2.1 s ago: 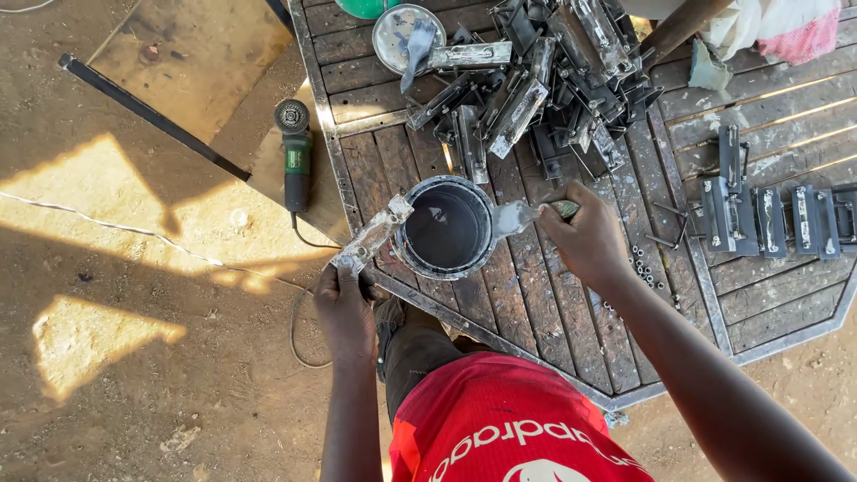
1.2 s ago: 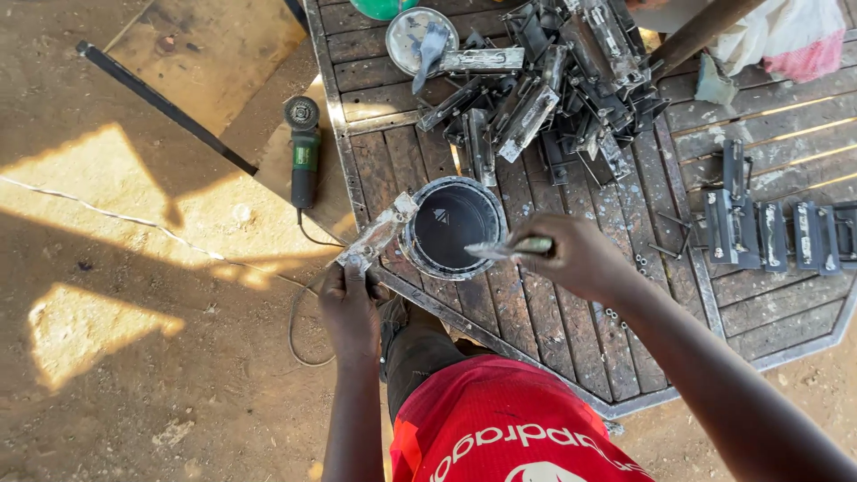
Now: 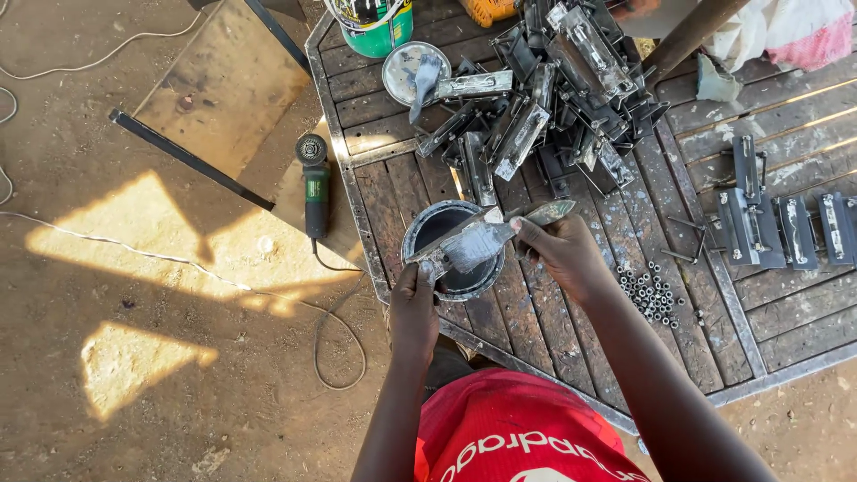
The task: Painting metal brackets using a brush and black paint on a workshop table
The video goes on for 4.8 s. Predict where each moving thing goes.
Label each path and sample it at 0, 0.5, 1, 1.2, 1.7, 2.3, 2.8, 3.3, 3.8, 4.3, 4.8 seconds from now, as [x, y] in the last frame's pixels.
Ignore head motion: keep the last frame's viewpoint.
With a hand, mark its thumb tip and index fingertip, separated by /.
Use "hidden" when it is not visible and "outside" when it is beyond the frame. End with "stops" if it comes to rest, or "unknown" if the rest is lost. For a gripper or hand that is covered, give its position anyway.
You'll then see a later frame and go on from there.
metal angle bracket: [450, 242] [458, 250] [445, 247] [447, 251] [449, 256] [449, 257] [457, 253] [456, 251] [452, 247] [459, 249] [475, 268]
paintbrush with green handle: [509, 229] [533, 217] [487, 242] [517, 219] [553, 209] [516, 227] [496, 239] [508, 236] [572, 213] [602, 207] [551, 225]
left hand: [417, 272]/[435, 270] [420, 271]/[429, 260] [415, 272]/[427, 265] [411, 276]/[426, 274] [408, 282]/[420, 280] [412, 280]/[422, 272] [422, 267]/[431, 255] [420, 264]/[423, 253] [413, 266]/[427, 263] [428, 282]/[431, 276] [445, 283]/[448, 275]
right hand: [516, 222]/[514, 231] [541, 214]/[544, 224] [493, 240]/[490, 238] [528, 216]/[530, 224] [559, 202]/[562, 216] [528, 224]/[533, 229] [505, 238]/[506, 238] [514, 235]/[511, 235] [582, 205]/[586, 211] [614, 189]/[615, 202] [552, 220]/[560, 232]

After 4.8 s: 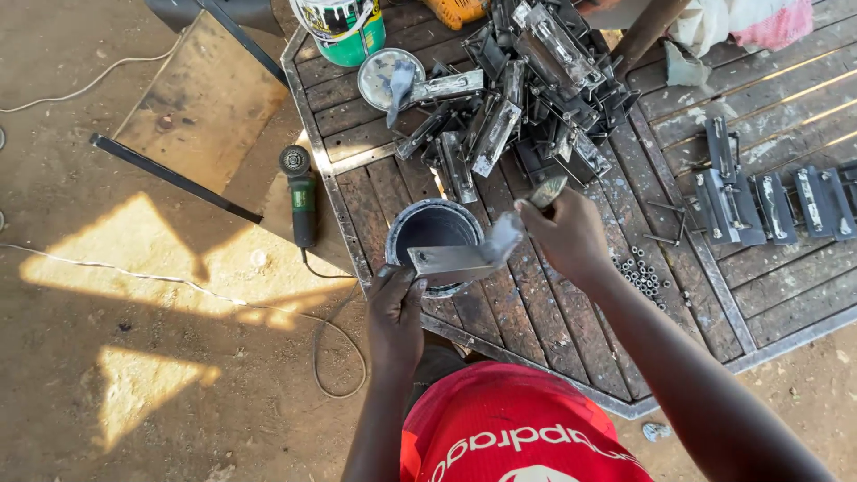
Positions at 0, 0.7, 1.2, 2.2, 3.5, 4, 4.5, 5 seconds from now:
metal angle bracket: [450, 264] [465, 244] [472, 244] [441, 250] [443, 256] [477, 253] [456, 260] [436, 252]
paintbrush with green handle: [522, 217] [528, 210] [499, 204] [559, 213] [564, 203] [532, 197] [554, 232] [558, 224]
left hand: [421, 280]/[424, 272] [430, 264]/[433, 257] [436, 266]/[437, 258] [384, 264]/[390, 255] [386, 269]/[391, 254] [430, 262]/[439, 256] [411, 266]/[415, 254] [391, 262]/[395, 249]
right hand: [522, 212]/[532, 223] [535, 202]/[534, 215] [496, 191]/[501, 196] [562, 212]/[562, 210] [582, 188]/[581, 193] [544, 185]/[547, 186] [551, 229]/[558, 234] [564, 216]/[572, 225]

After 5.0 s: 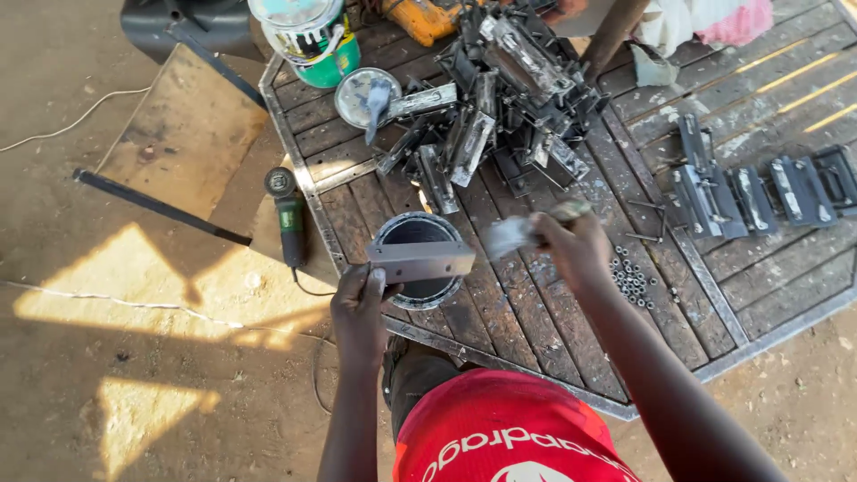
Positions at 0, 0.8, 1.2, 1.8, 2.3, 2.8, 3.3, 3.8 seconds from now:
metal angle bracket: [420, 261] [411, 245] [457, 238] [448, 274] [407, 274] [321, 291] [331, 274] [361, 264]
paintbrush with green handle: [537, 226] [525, 254] [497, 257] [504, 253] [510, 227] [413, 247] [406, 243] [449, 231]
left hand: [376, 273]/[380, 261] [389, 268]/[387, 258] [435, 260]/[433, 253] [442, 276]/[435, 262] [370, 280]/[371, 285] [304, 322]/[309, 329] [306, 314]/[316, 319] [323, 296]/[331, 296]
right hand: [542, 218]/[551, 227] [503, 262]/[486, 245] [453, 271]/[451, 260] [468, 276]/[466, 261] [505, 212]/[501, 213] [415, 253]/[411, 244] [404, 253]/[403, 245] [463, 225]/[466, 243]

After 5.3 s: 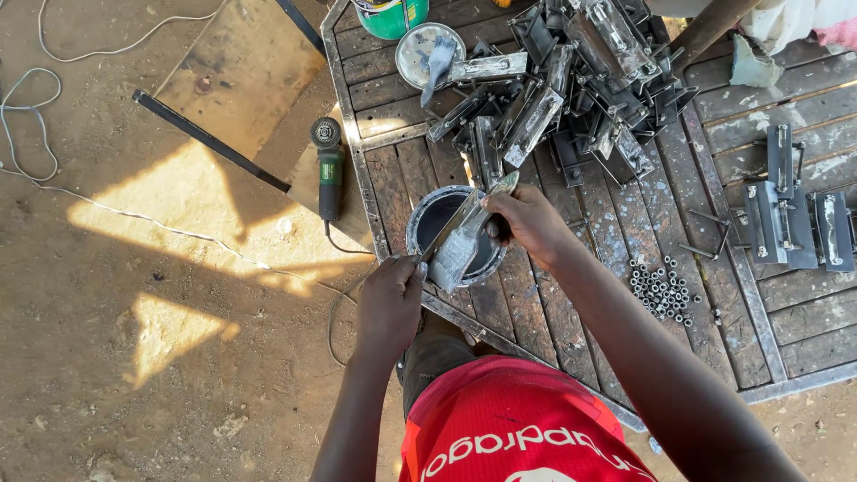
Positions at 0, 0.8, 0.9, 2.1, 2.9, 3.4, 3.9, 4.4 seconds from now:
paintbrush with green handle: [477, 225] [525, 185] [513, 198] [532, 195] [553, 186] [568, 180] [515, 199] [541, 190]
left hand: [417, 263]/[422, 262] [410, 260]/[413, 253] [406, 263]/[412, 259] [394, 274]/[399, 267] [398, 268]/[401, 267] [395, 251]/[404, 256] [405, 239]/[416, 247] [404, 235]/[418, 243]
right hand: [487, 204]/[485, 215] [537, 169]/[535, 181] [527, 176]/[524, 186] [547, 181]/[545, 194] [565, 174]/[558, 190] [585, 170]/[579, 183] [528, 206]/[522, 194] [552, 201]/[543, 184]

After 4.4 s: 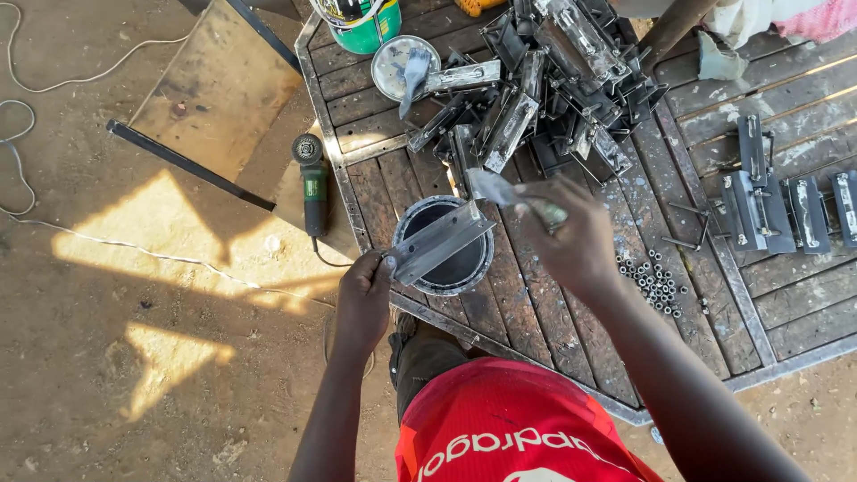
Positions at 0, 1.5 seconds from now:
metal angle bracket: [441, 242] [416, 242]
paintbrush with green handle: [517, 198] [539, 183]
left hand: [386, 251]/[401, 257] [357, 256]/[370, 257]
right hand: [529, 208]/[519, 191] [544, 182]/[545, 169]

